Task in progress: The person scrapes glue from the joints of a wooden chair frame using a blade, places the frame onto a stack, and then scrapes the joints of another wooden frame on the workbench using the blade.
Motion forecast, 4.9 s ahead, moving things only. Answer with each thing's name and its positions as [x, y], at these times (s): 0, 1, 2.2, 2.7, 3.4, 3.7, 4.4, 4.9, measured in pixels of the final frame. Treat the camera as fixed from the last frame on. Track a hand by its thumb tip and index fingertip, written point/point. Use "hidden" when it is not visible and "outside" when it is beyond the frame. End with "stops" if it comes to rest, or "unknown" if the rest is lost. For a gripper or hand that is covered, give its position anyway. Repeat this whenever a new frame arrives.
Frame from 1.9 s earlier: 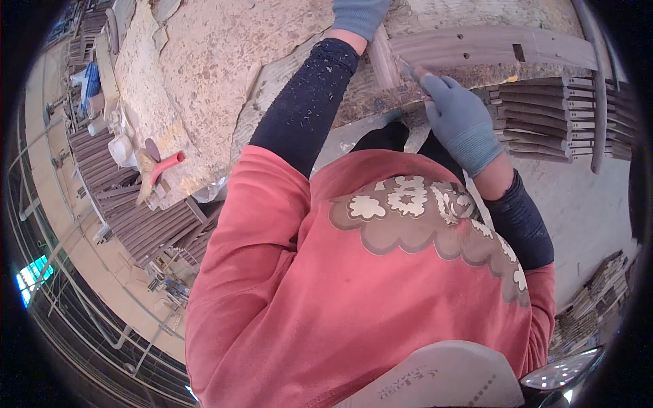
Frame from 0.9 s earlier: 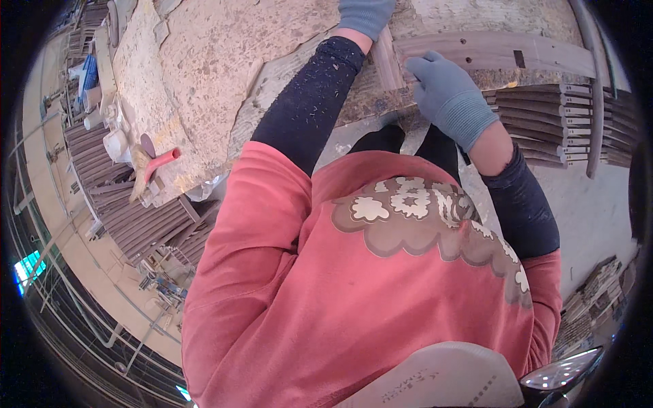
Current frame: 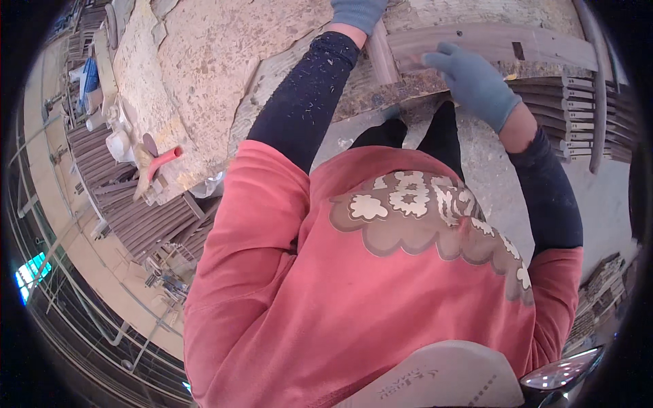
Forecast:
wooden chair side frame: [492, 43] [500, 44] [492, 40] outside [190, 402] [180, 343] [202, 349] [209, 359]
thin metal scraping blade: [410, 63] hidden [606, 121] [588, 101] [507, 41] [369, 78] [342, 103] [337, 110]
left hand: outside outside [568, 55]/[564, 39] unknown
right hand: [448, 69]/[426, 58] [442, 81]/[423, 68] [604, 131]/[599, 125] unknown

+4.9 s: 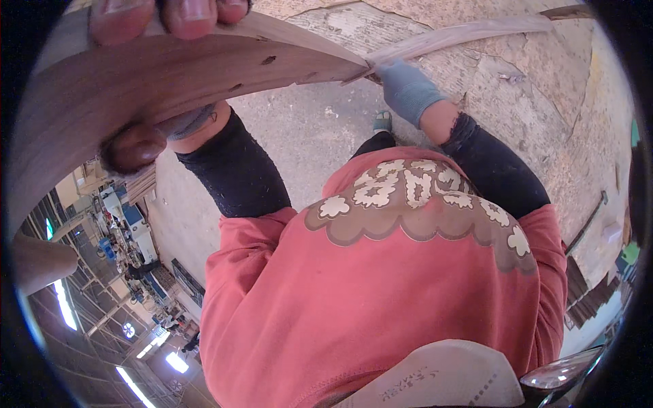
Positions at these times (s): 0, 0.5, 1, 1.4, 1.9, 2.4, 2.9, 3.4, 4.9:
wooden chair side frame: [189, 73] [192, 65] [190, 75] [191, 31] [200, 12] [199, 14] [192, 29] [199, 7] outside
thin metal scraping blade: [374, 69] [377, 75] [381, 62] [392, 68] [383, 69] [394, 63] [405, 57] [425, 79] hidden
left hand: [147, 122]/[104, 33] [155, 119]/[106, 28] [178, 164]/[133, 42] unknown
right hand: [392, 81]/[384, 77] [400, 92]/[389, 83] [409, 70]/[392, 63] [410, 78]/[392, 67] [396, 88]/[384, 69] [411, 89]/[397, 79] [402, 61]/[390, 56] [410, 82]/[397, 72] unknown

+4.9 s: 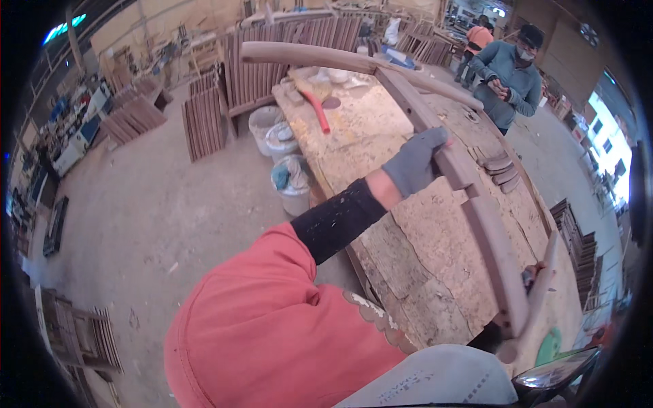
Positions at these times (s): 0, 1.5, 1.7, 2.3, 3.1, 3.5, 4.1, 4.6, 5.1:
wooden chair side frame: [469, 189] [414, 200] [420, 211] [438, 189] [448, 193] [446, 192] [434, 190] [437, 196] [427, 184]
thin metal scraping blade: hidden hidden [505, 250] [402, 250] [395, 240] [395, 243] [400, 238] [397, 234] [395, 238]
left hand: [442, 137]/[446, 133] [444, 158]/[448, 119] [458, 162]/[472, 125] [435, 197]/[474, 143] [448, 191]/[482, 144] [444, 189]/[481, 145] [412, 189]/[461, 158] [413, 195]/[464, 162] [406, 181]/[452, 149]
right hand: [548, 267]/[540, 260] [518, 248]/[511, 241] [505, 244]/[496, 237] [404, 256]/[403, 244] [398, 254]/[398, 237] [396, 258]/[394, 244] [410, 249]/[402, 240] [405, 244]/[398, 239] [399, 251]/[394, 246]

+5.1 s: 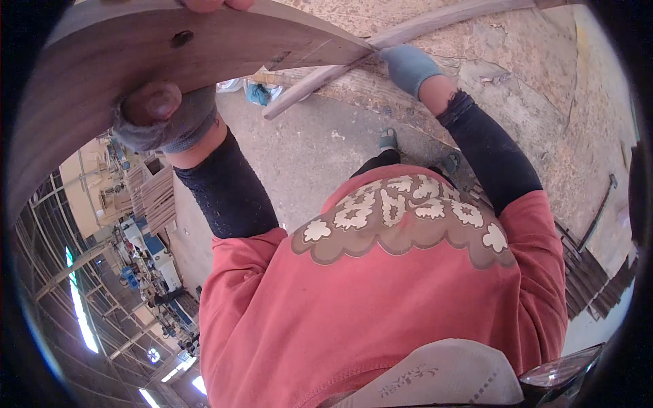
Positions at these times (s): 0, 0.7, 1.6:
left hand: [168, 110]/outside [166, 103]/[122, 8] [163, 103]/[122, 13]
right hand: [396, 61]/[387, 59] [402, 49]/[388, 45] [400, 54]/[388, 53]

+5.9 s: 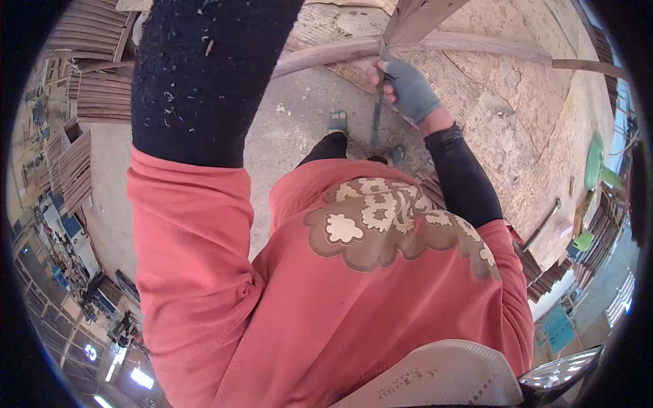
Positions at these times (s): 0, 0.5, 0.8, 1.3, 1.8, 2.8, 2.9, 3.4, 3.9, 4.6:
wooden chair side frame: hidden [426, 13] outside hidden hidden [535, 305] [520, 364] [432, 403] [450, 363] [425, 346]
thin metal scraping blade: [380, 97] [383, 94] [399, 116] [446, 63] hidden hidden hidden [487, 128] stops
right hand: [385, 61]/[376, 63] [384, 69]/[373, 69] [392, 79]/[386, 81] [448, 71]/[445, 69] [434, 9]/outside unknown

